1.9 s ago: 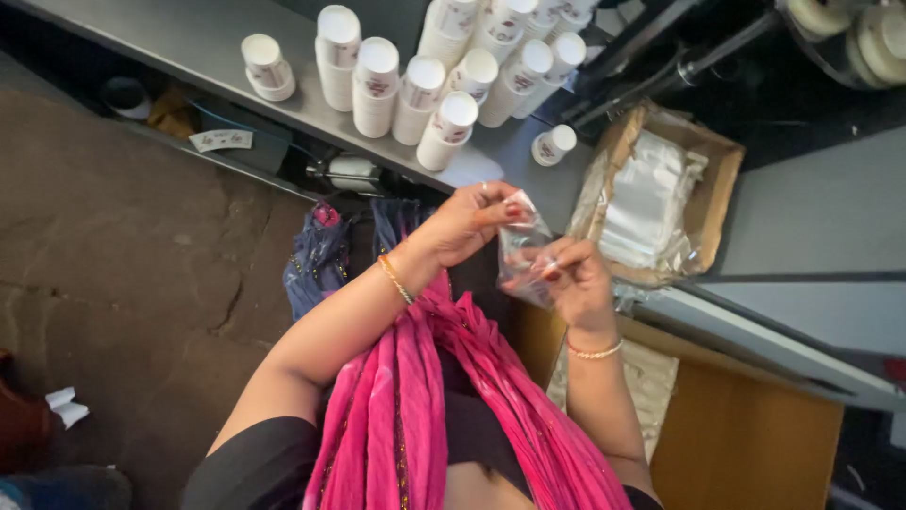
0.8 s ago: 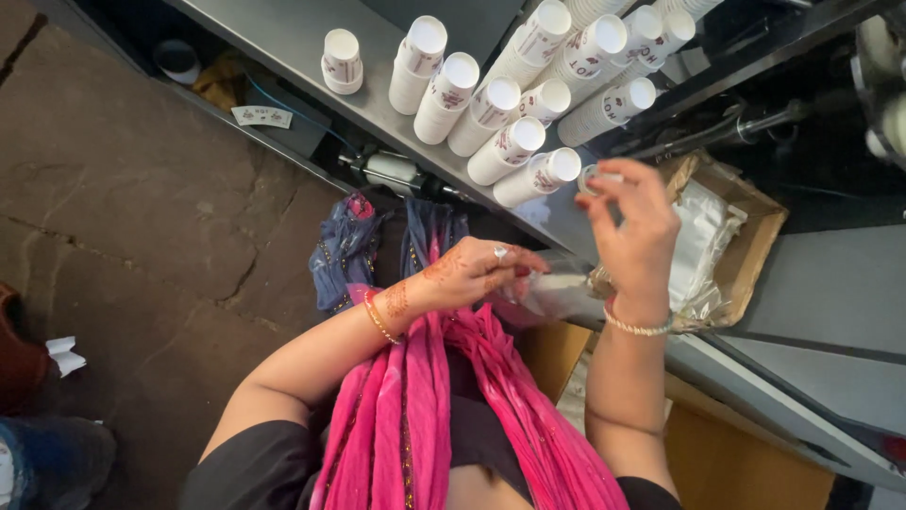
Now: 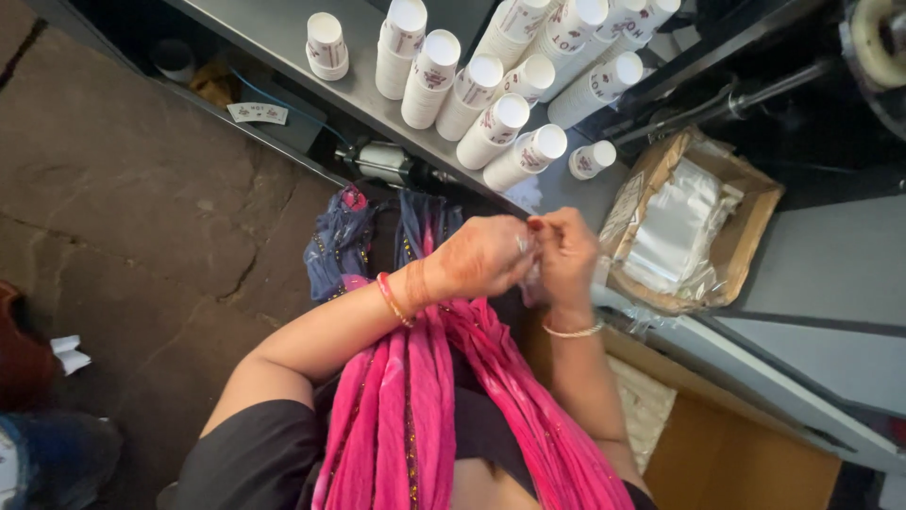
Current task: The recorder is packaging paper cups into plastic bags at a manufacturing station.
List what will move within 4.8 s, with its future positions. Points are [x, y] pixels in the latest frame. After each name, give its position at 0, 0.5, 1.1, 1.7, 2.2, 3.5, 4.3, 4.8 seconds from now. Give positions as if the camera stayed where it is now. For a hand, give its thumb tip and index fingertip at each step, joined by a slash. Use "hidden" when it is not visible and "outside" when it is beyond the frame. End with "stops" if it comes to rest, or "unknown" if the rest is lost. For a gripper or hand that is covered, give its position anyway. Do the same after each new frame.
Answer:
clear plastic bag: [534, 276] [605, 169] [508, 240] [491, 307] hidden hidden hidden hidden
stack of paper cups: [524, 159] [540, 154] [510, 232] [490, 307] hidden hidden hidden hidden
clear plastic bag: hidden hidden hidden hidden [682, 172] [515, 268] [523, 243] [541, 248]
stack of paper cups: [596, 89] [596, 89] [596, 89] [596, 89] [596, 89] [561, 124] [524, 147] [524, 147]
left hand: [533, 256]/[526, 252] [532, 152]/[541, 155] [489, 192]/[491, 177] [535, 267]/[529, 261] [539, 256]/[535, 254] [501, 252]/[509, 250] [501, 203]/[513, 203] [530, 220]/[522, 217]
right hand: [535, 219]/[539, 225] [575, 120]/[583, 123] [529, 169]/[531, 169] [533, 299]/[539, 277] [640, 203]/[655, 192] [568, 125]/[594, 101] [555, 216]/[542, 217] [550, 191]/[556, 189]

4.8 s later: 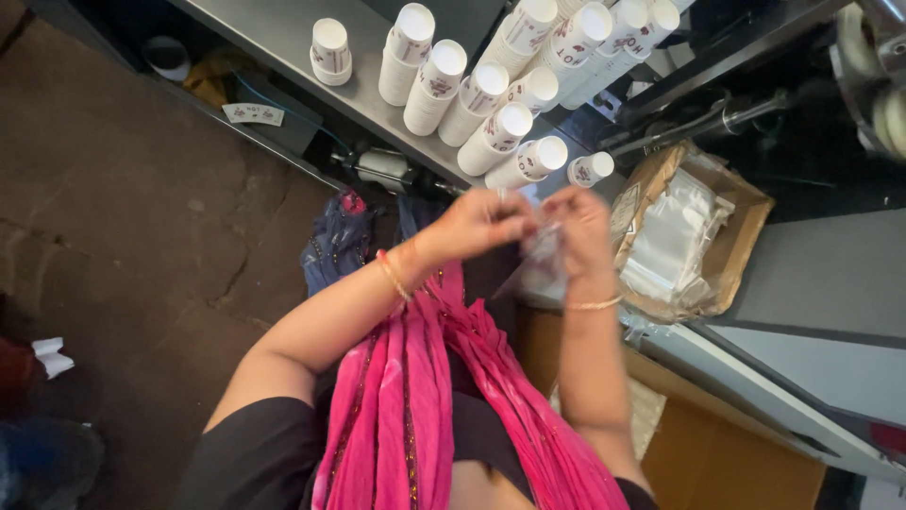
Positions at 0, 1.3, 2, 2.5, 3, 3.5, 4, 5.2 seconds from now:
clear plastic bag: [538, 262] [490, 315] hidden hidden hidden hidden hidden hidden
stack of paper cups: [525, 164] [488, 315] hidden hidden hidden hidden hidden hidden
clear plastic bag: hidden hidden [675, 197] [568, 273] [526, 277] [530, 297] [569, 299] [478, 250]
stack of paper cups: [529, 91] [529, 91] [529, 91] [529, 91] [529, 96] [525, 168] [523, 162] [481, 241]
left hand: [529, 234]/[521, 231] [547, 293]/[535, 275] [536, 248]/[527, 253] [560, 218]/[569, 222] [504, 246]/[490, 244] [510, 261]/[532, 249] [520, 244]/[531, 232] [472, 198]/[474, 191]
right hand: [548, 206]/[554, 204] [532, 312]/[545, 289] [641, 225]/[648, 225] [602, 267]/[607, 262] [528, 104]/[546, 90] [551, 179]/[569, 165] [552, 250]/[548, 255] [505, 182]/[508, 179]

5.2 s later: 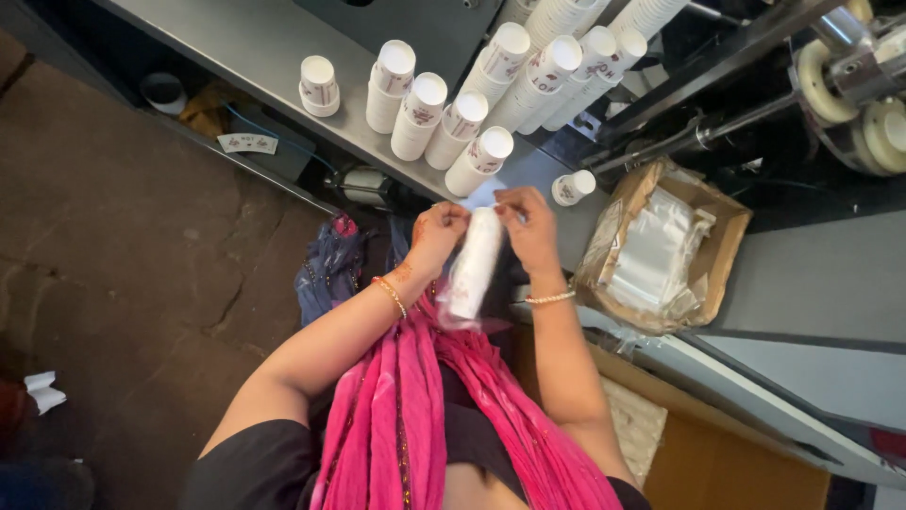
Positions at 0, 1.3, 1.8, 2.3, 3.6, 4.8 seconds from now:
stack of paper cups: hidden hidden hidden outside [563, 194] [664, 165]
left hand: [465, 221]/[467, 215] [555, 191]/[547, 189] [552, 188]/[544, 188] [557, 184]/[550, 182] [494, 228]/[485, 213] [490, 222]/[501, 205]
right hand: [497, 207]/[500, 205] outside unknown

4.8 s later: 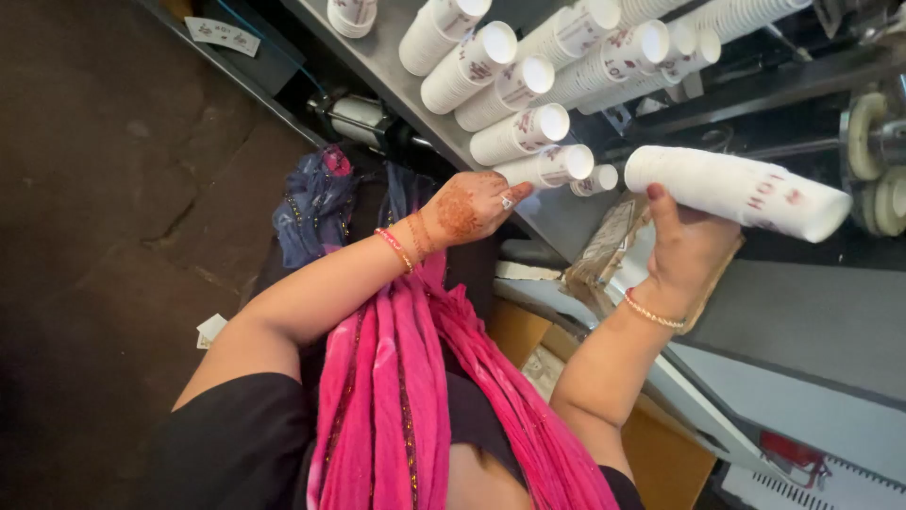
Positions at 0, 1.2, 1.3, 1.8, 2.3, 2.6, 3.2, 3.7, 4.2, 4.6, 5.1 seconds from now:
stack of paper cups: [733, 191] [559, 160] [559, 162] [558, 167] [571, 132] stops
stack of paper cups: [544, 169] [607, 113] stops
stack of paper cups: [612, 61] [612, 61] [612, 61] [612, 61] [612, 61] [608, 52] [654, 149] [632, 184] [647, 196] [627, 193] [629, 202]
left hand: [513, 203]/[531, 187] [517, 183]/[500, 181] [524, 178]/[504, 181] [541, 182]/[524, 201] [533, 192]/[510, 198] [523, 196]/[507, 196] [538, 187]/[530, 175] [598, 218]/[605, 172] [592, 218]/[600, 174] [589, 219]/[597, 175] [580, 215]/[593, 174]
right hand: [645, 188]/[701, 164] [558, 173]/[589, 147] [557, 172]/[588, 148] [557, 178]/[592, 152] [658, 53]/[711, 24] [644, 37]/[692, 7] [679, 135]/[729, 116] [614, 188]/[649, 175] [617, 209]/[674, 172] [599, 209]/[648, 170] [608, 217]/[666, 181]

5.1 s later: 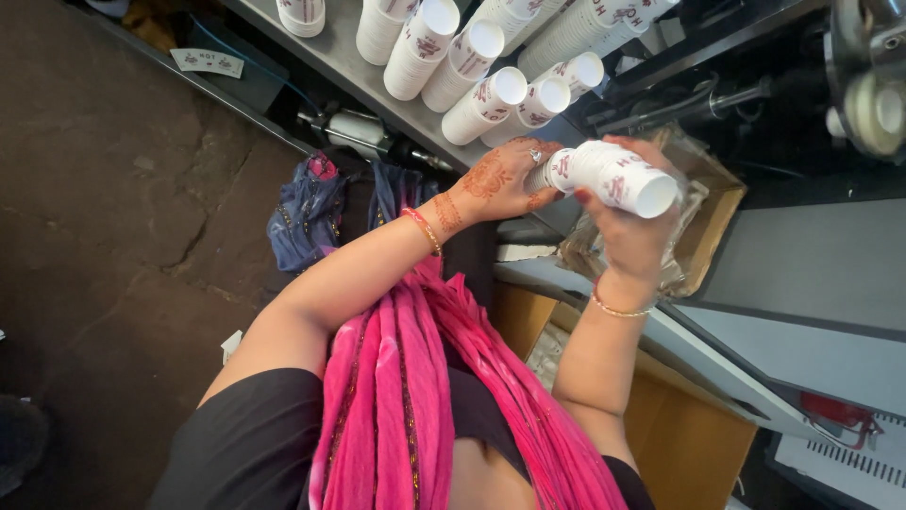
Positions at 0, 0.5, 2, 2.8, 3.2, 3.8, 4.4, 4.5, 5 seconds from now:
stack of paper cups: [602, 174] [602, 176] [647, 175] [575, 166] [506, 131] [472, 121] [475, 113] stops
stack of paper cups: [576, 27] [576, 27] [576, 27] [576, 27] [576, 27] [576, 27] [587, 13] [591, 10] [652, 49]
left hand: [557, 194]/[565, 151] [560, 196]/[562, 147] [553, 188]/[547, 150] [530, 194]/[527, 156] [486, 169]/[482, 168] [511, 161]/[499, 178] [505, 180]/[489, 185] [502, 183]/[488, 184] [509, 179]/[504, 177]
right hand: [579, 192]/[631, 148] [590, 189]/[649, 145] [625, 180]/[694, 157] [559, 188]/[595, 144] [527, 162]/[564, 113] [524, 161]/[562, 114] outside outside [642, 54]/[695, 3]

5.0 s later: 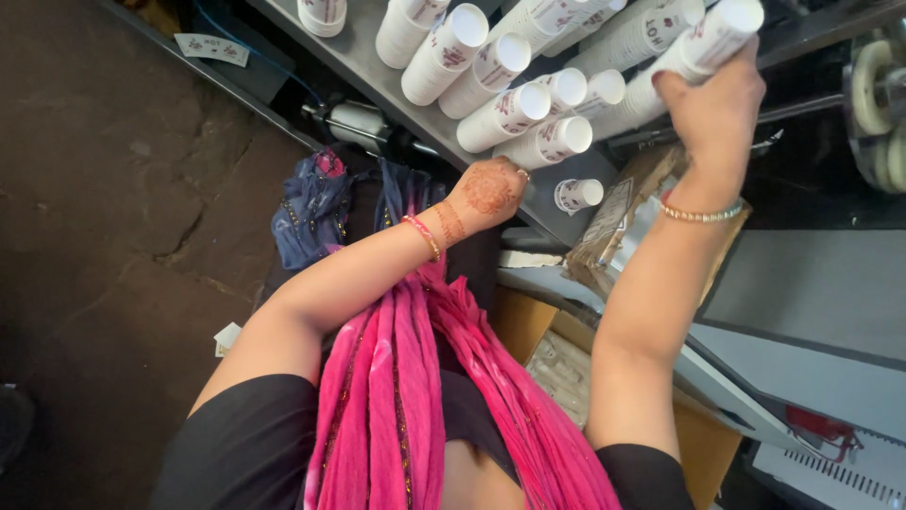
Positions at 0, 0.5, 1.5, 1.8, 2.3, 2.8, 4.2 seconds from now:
stack of paper cups: [675, 74] [619, 167] [614, 194] [663, 192] [647, 185] [581, 167] [594, 212]
left hand: [521, 190]/[517, 187] [543, 207]/[541, 168] [557, 204]/[562, 166] [550, 199]/[553, 153] [524, 202]/[528, 160] [512, 194]/[504, 167] [536, 196]/[526, 194]
right hand: [662, 76]/[718, 31] [604, 194]/[636, 142] [570, 196]/[618, 161] [624, 192]/[685, 169] [597, 197]/[640, 157] [555, 194]/[592, 145] [561, 215]/[616, 177]

